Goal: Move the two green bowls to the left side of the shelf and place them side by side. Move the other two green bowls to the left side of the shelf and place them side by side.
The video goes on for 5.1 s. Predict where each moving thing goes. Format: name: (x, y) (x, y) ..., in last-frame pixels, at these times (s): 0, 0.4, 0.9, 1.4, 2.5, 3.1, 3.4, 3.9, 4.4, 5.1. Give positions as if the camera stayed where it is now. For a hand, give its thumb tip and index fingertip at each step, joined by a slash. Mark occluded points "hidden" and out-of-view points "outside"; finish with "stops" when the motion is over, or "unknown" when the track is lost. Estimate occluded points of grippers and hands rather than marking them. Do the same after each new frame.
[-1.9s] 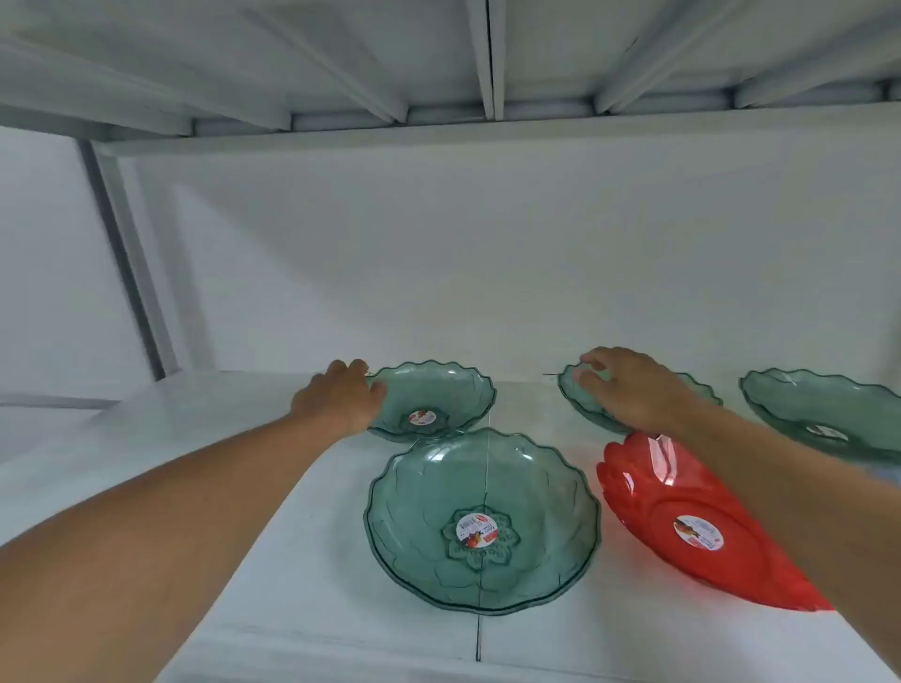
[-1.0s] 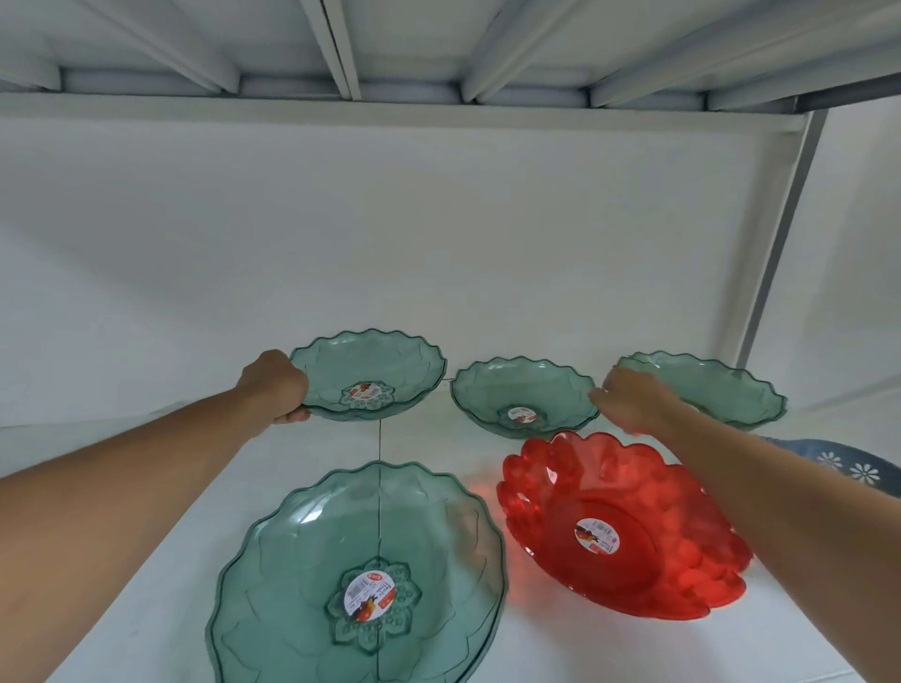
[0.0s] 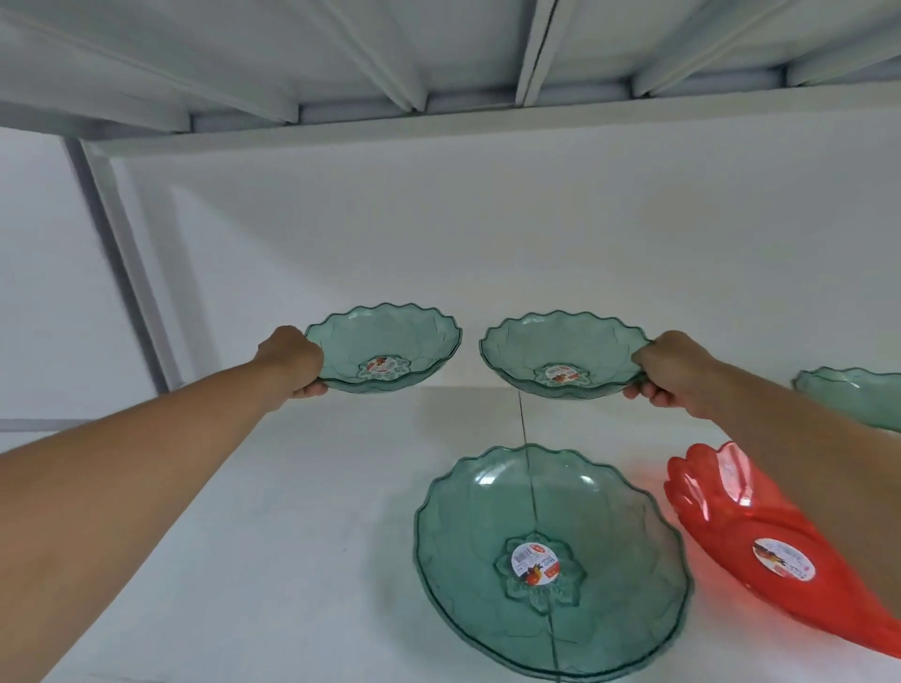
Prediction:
green scalloped bowl: (383, 348) (281, 363) (234, 357) (234, 389) stops
green scalloped bowl: (566, 355) (457, 358) (410, 358) (402, 393) (385, 387) stops
green scalloped bowl: (550, 560) (550, 560) (550, 560) (550, 560) (550, 560) (550, 560) (550, 560) (550, 560) (530, 506) (810, 396)
left hand: (300, 361)/(314, 361) (196, 373)/(217, 375) (151, 370)/(170, 371) (166, 403)/(178, 398) (259, 356)/(268, 342) (325, 417)/(341, 401) (389, 435)/(392, 432) (463, 493)/(439, 459) (422, 507)/(445, 513) (704, 406)/(722, 416)
right hand: (651, 371)/(630, 382) (518, 381)/(505, 389) (464, 376)/(452, 384) (441, 414)/(434, 418) (367, 371)/(392, 352) (444, 449)/(477, 412) (556, 510)/(580, 455) (714, 564)/(711, 489) (779, 553)/(761, 497) outside

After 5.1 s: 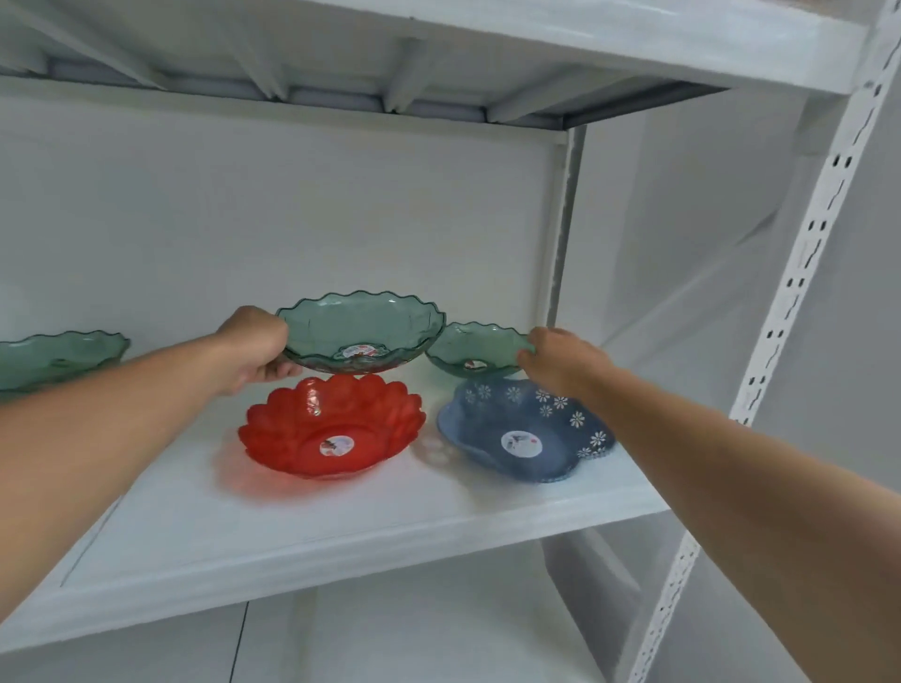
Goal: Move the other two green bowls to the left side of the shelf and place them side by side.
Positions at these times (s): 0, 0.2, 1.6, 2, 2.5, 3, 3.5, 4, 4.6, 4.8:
green scalloped bowl: (360, 331) (386, 334) (123, 331) outside outside outside outside outside outside outside
green scalloped bowl: (480, 349) (486, 349) (328, 333) (213, 351) (95, 367) (47, 369) outside (39, 332) (62, 359) (65, 362)
left hand: (276, 341)/(296, 349) (312, 340)/(331, 347) outside/(32, 370) outside outside outside outside outside outside outside
right hand: (524, 350)/(536, 343) (545, 340)/(559, 339) (399, 336)/(382, 343) (274, 360)/(256, 370) (150, 367)/(135, 375) (91, 378)/(78, 385) outside/(4, 385) (59, 339)/(44, 346) (67, 353)/(88, 356) (71, 365)/(106, 355)

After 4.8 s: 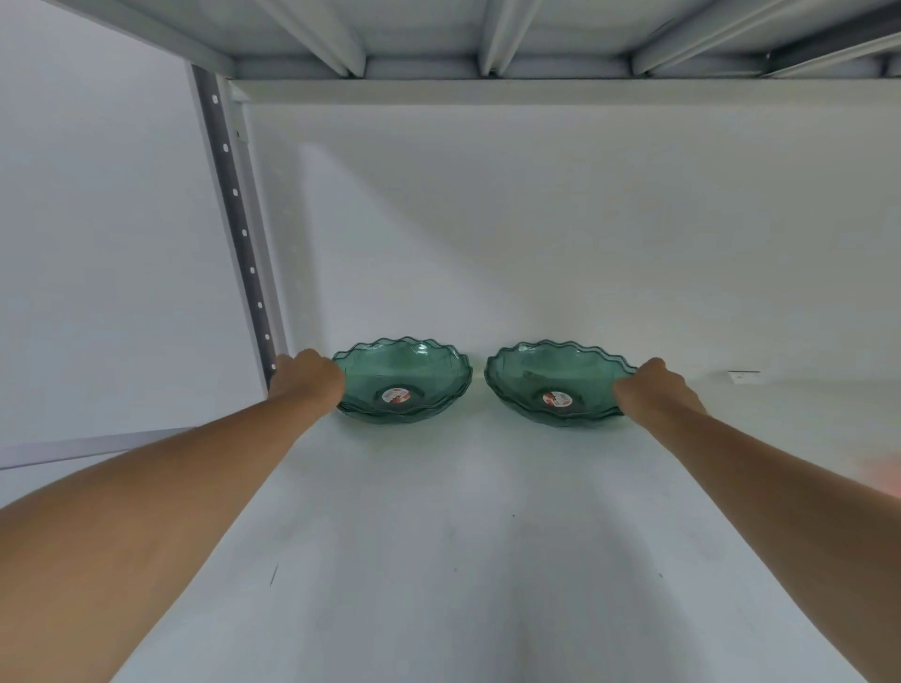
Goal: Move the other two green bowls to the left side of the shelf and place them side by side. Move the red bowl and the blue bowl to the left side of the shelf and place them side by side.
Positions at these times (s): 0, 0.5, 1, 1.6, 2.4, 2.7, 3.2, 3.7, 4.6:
red scalloped bowl: outside outside outside outside outside outside outside outside (733, 633)
left hand: (316, 372)/(316, 374) (420, 331)/(409, 313) (516, 412)/(505, 386) (831, 554)/(742, 493) outside outside outside outside outside
right hand: (638, 396)/(650, 385) (564, 371)/(569, 340) (631, 446)/(637, 406) outside outside outside outside outside outside

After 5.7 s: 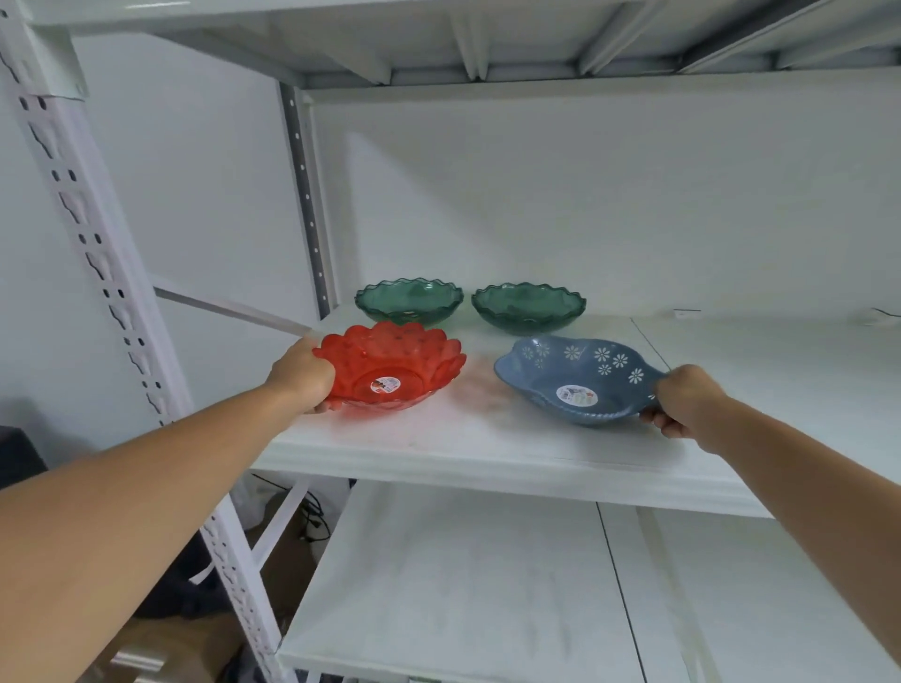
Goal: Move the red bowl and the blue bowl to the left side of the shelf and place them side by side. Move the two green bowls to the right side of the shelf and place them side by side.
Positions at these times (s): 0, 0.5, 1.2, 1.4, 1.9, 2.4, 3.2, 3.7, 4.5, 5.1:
green scalloped bowl: (408, 310) (408, 310) (408, 310) (408, 310) (408, 310) (408, 310) (415, 313) (447, 298) (624, 291) (711, 303)
green scalloped bowl: (528, 317) (528, 317) (528, 317) (528, 317) (528, 317) (528, 317) (528, 316) (566, 310) (774, 319) outside
green scalloped bowl: (408, 300) (408, 300) (408, 300) (408, 300) (408, 300) (408, 300) (416, 306) (448, 291) (619, 281) (707, 292)
green scalloped bowl: (528, 306) (528, 306) (528, 306) (528, 306) (528, 306) (528, 306) (529, 307) (569, 301) (771, 307) outside
left hand: (329, 361)/(338, 354) (344, 332)/(328, 321) (391, 291)/(379, 284) (403, 297)/(389, 286) (400, 293)/(382, 287) (383, 265)/(373, 264) (377, 314)/(375, 315) (402, 287)/(413, 293) (579, 283)/(597, 284) (667, 291)/(680, 294)
right hand: (672, 403)/(654, 408) (624, 361)/(651, 357) (536, 321)/(553, 304) (539, 323)/(553, 306) (545, 320)/(556, 306) (538, 289)/(552, 281) (579, 317)/(571, 324) (624, 309)/(616, 319) (875, 313)/(854, 318) outside

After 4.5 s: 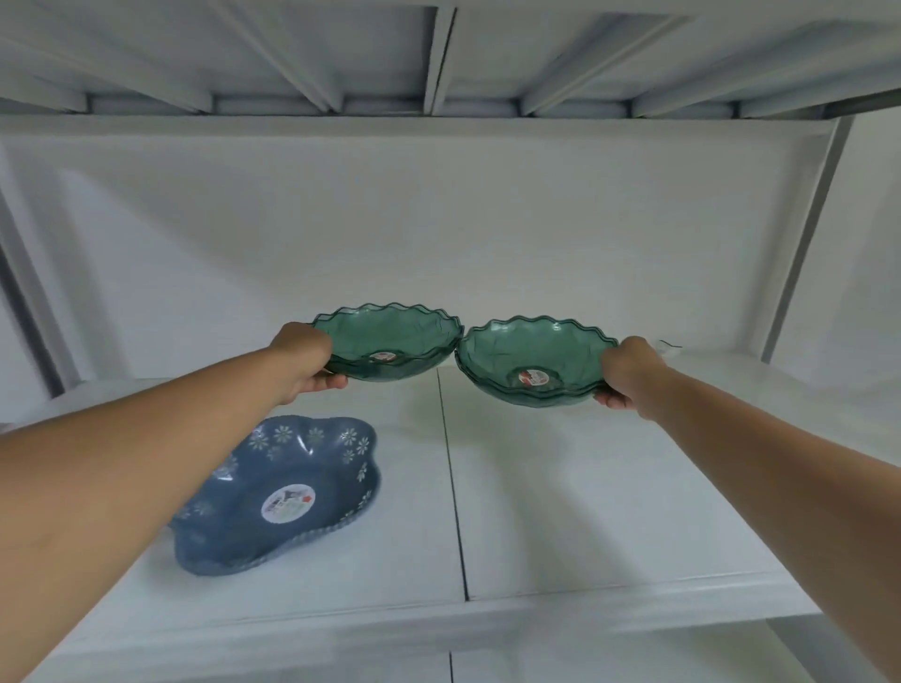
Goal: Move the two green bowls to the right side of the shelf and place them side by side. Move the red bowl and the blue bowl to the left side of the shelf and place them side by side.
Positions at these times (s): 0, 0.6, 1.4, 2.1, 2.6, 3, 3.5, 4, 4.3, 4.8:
green scalloped bowl: (386, 352) (489, 356) (562, 372) stops
green scalloped bowl: (536, 373) (669, 372) (717, 374) (699, 376) stops
green scalloped bowl: (386, 339) (486, 344) (557, 362) stops
green scalloped bowl: (536, 359) (666, 360) (705, 365) stops
left hand: (321, 350)/(341, 350) (429, 351)/(446, 351) (519, 373)/(510, 370) (601, 313)/(568, 295) (623, 320)/(587, 303) (611, 350)/(575, 330) (528, 394)/(499, 358) (359, 425)/(349, 385) (281, 441)/(276, 399) outside/(4, 435)
right hand: (617, 364)/(604, 368) (763, 374)/(744, 383) (785, 373)/(778, 375) (723, 320)/(713, 303) (717, 324)/(706, 306) (702, 358)/(682, 338) (631, 390)/(627, 360) (492, 429)/(502, 391) (424, 428)/(440, 396) (338, 448)/(366, 418)

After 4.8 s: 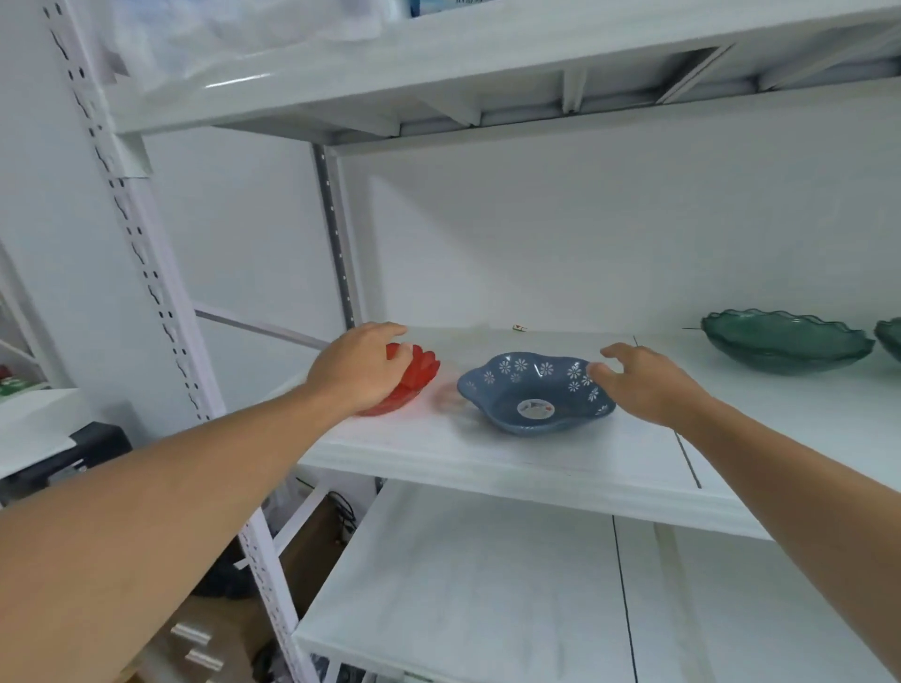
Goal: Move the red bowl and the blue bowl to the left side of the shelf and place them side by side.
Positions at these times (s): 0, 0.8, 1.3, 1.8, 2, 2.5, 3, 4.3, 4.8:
red scalloped bowl: (398, 380) (387, 381) (413, 349) (516, 365) (571, 361) (691, 376) (788, 382) (891, 424) (896, 423)
blue bowl with white flowers: (536, 393) (525, 392) (560, 371) (692, 402) (790, 409) outside outside outside outside
left hand: (405, 342)/(405, 328) (342, 366)/(335, 358) (355, 337)/(373, 327) (450, 351)/(467, 340) (498, 351)/(518, 339) (611, 370)/(631, 356) (698, 372)/(720, 363) (796, 399)/(753, 384) (838, 313)/(761, 291)
right hand: (595, 363)/(605, 350) (596, 392)/(602, 409) (645, 398)/(634, 400) (829, 448)/(800, 447) outside outside outside outside outside

